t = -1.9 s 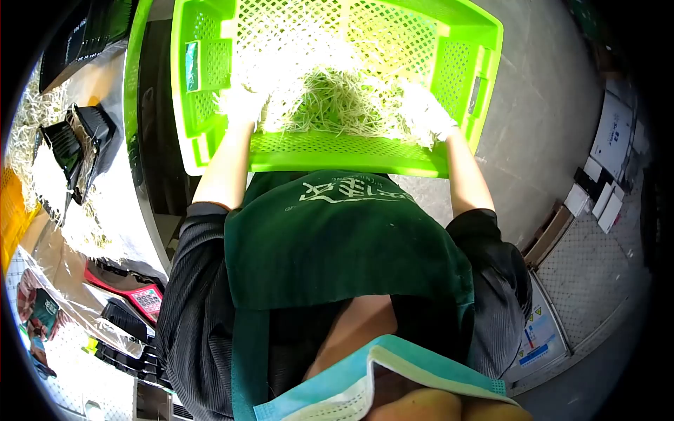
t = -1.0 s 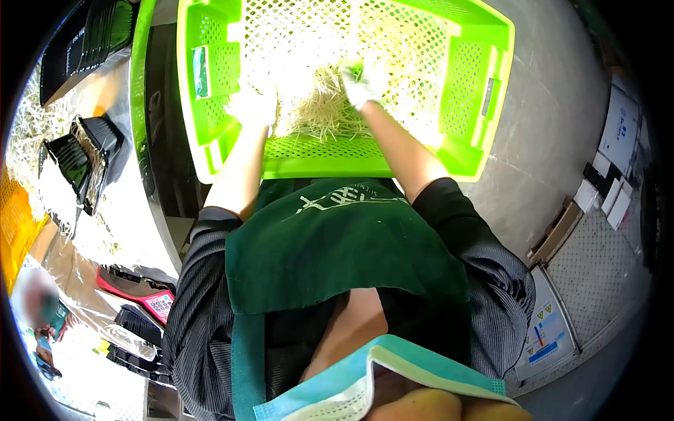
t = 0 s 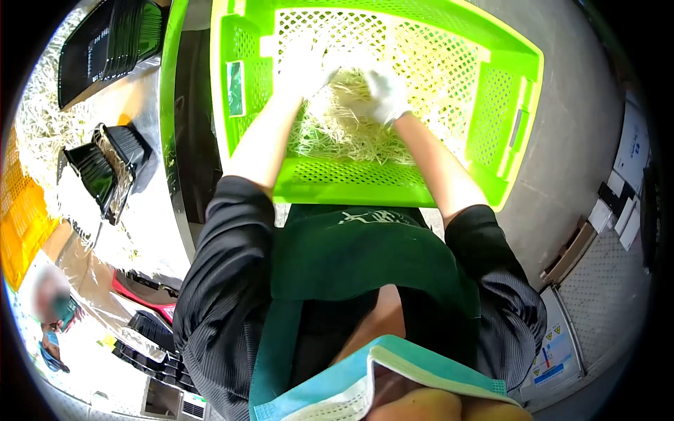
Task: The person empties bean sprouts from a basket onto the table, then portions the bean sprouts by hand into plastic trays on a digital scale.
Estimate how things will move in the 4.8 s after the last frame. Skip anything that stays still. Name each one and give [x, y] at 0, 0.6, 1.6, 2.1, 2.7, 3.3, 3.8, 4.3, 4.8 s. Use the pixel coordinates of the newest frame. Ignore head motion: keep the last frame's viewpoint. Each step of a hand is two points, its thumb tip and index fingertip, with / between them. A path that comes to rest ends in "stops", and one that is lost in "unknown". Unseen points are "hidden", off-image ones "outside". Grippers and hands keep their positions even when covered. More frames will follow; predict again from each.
black plastic tray: hidden hidden hidden hidden hidden [105, 43] hidden [425, 121] [388, 136]
bunch of bean sprouts: [345, 95] [348, 120] [362, 107] [365, 99] [341, 97] [347, 104] [423, 108] [418, 111] [384, 130]
left hand: [337, 62]/[323, 33] [331, 121]/[334, 86] [336, 109]/[347, 76] [338, 117]/[352, 91] [303, 159]/[271, 104] [68, 71]/[61, 84] unknown
right hand: [343, 103]/[359, 62] [358, 140]/[350, 99] [383, 114]/[375, 81] [370, 91]/[367, 59] [358, 106]/[360, 78] [360, 111]/[366, 75] [417, 142]/[400, 102] [407, 135]/[420, 90] [411, 183]/[410, 126]

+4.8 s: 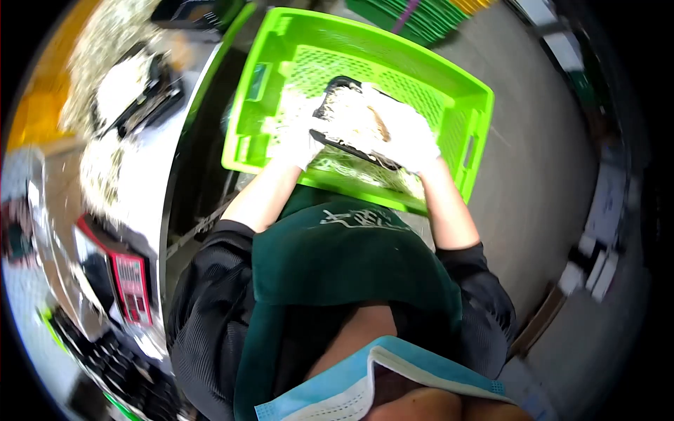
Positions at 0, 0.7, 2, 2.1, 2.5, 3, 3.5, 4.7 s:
lime green plastic basket: [360, 111] [354, 119] [464, 120] [470, 123] [429, 127] [406, 129] [410, 130] [448, 111]
black plastic tray: [358, 123] [148, 139] [143, 114] stops
bunch of bean sprouts: [356, 118] [150, 139] [142, 114] stops
left hand: [321, 103]/[334, 92] [112, 164]/[105, 153] [316, 72]/[324, 91] [319, 71]/[329, 88] [299, 76]/[302, 96] [298, 29]/[283, 52] [292, 8]/[275, 29] outside
right hand: [369, 131]/[370, 91] [427, 152]/[440, 132] [613, 172]/[605, 174] [621, 166]/[613, 170] [564, 177]/[565, 185] [533, 190]/[520, 201] [531, 212]/[518, 214] [556, 206]/[540, 204]

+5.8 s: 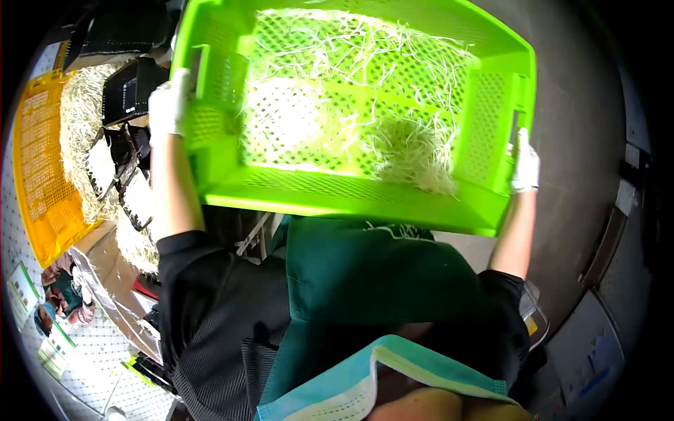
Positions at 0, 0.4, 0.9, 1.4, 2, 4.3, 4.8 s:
lime green plastic basket: [358, 105] [378, 84] [398, 103] [411, 106] [423, 54] hidden outside
left hand: [191, 62]/[196, 78] [207, 67]/[220, 77] [226, 90]/[241, 102] [243, 102]/[255, 114] [108, 87]/[145, 89] [48, 131]/[48, 124] unknown
right hand: [530, 132]/[516, 147] [552, 116]/[545, 137] [565, 112]/[566, 130] [579, 124]/[579, 131] [592, 176]/[588, 167] unknown

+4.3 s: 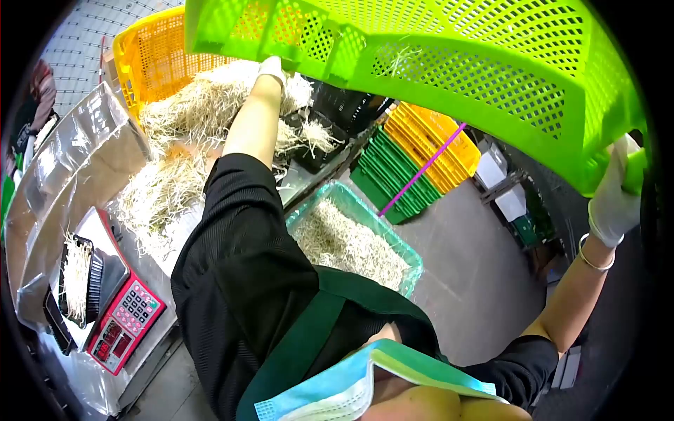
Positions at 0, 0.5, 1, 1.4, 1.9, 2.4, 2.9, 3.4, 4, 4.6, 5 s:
lime green plastic basket: [453, 63] [433, 157] [414, 218] [402, 248] [388, 236] [335, 167] stops
black plastic tray: [249, 185] [249, 185] [249, 185] [249, 185] [249, 185] [253, 188] [248, 187] [233, 172] [244, 113] [249, 108] [249, 108]
black plastic tray: [79, 279] [79, 279] [79, 279] [79, 279] [79, 279] [94, 271] [95, 263] [91, 267] stops
bunch of bean sprouts: [249, 184] [249, 184] [249, 184] [249, 184] [249, 184] [251, 186] [248, 184] [233, 171] [245, 101] stops

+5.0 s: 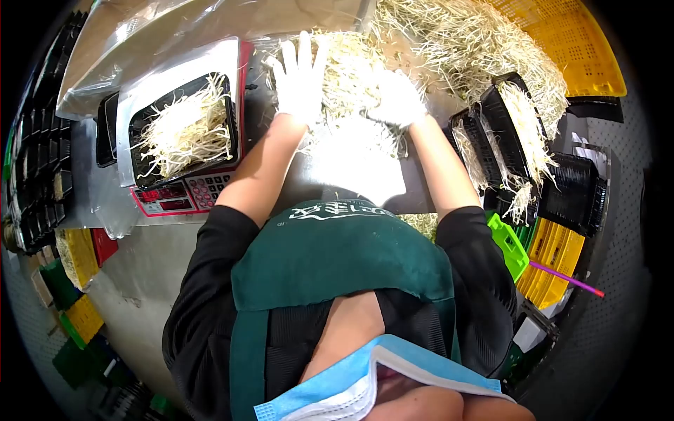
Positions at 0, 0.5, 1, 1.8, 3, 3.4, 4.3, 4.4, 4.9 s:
bunch of bean sprouts: [374, 89] [396, 84] [347, 131] [347, 155] [337, 157] [331, 157] [339, 158] [338, 156] [349, 149]
left hand: [313, 78]/[323, 44] [311, 87]/[324, 52] [297, 181]/[295, 155] [300, 152]/[299, 138] [281, 158]/[275, 133] [281, 157]/[278, 133] [306, 153]/[276, 125] [318, 170]/[274, 131] [308, 140]/[301, 121]
right hand: [360, 112]/[361, 65] [415, 104]/[407, 62] [335, 159]/[333, 109] [387, 130]/[384, 118] [386, 125]/[397, 104] [363, 130]/[377, 98] [381, 150]/[379, 113] [365, 172]/[370, 125] [385, 146]/[381, 105]

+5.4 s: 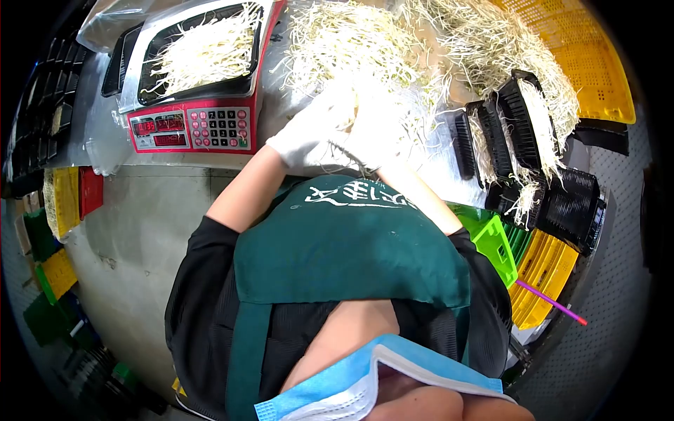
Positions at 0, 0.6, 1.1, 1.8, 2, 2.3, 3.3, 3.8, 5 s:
bunch of bean sprouts: [353, 105] [355, 110] [365, 123] [388, 105] [366, 117] [355, 118] [362, 128] [342, 122] [354, 2]
left hand: [335, 110]/[341, 95] [303, 133]/[303, 118] [359, 137]/[365, 100] [328, 126]/[340, 115] [329, 150]/[345, 125] [353, 127]/[364, 95] [312, 140]/[319, 124] [317, 147]/[308, 101] [119, 121]/[126, 95]
right hand: [335, 120]/[362, 78] [384, 129]/[378, 72] [367, 149]/[381, 97] [428, 103]/[430, 73] [389, 120]/[395, 77] [347, 140]/[354, 97] [417, 126]/[417, 102] [360, 142]/[378, 93] [342, 32]/outside

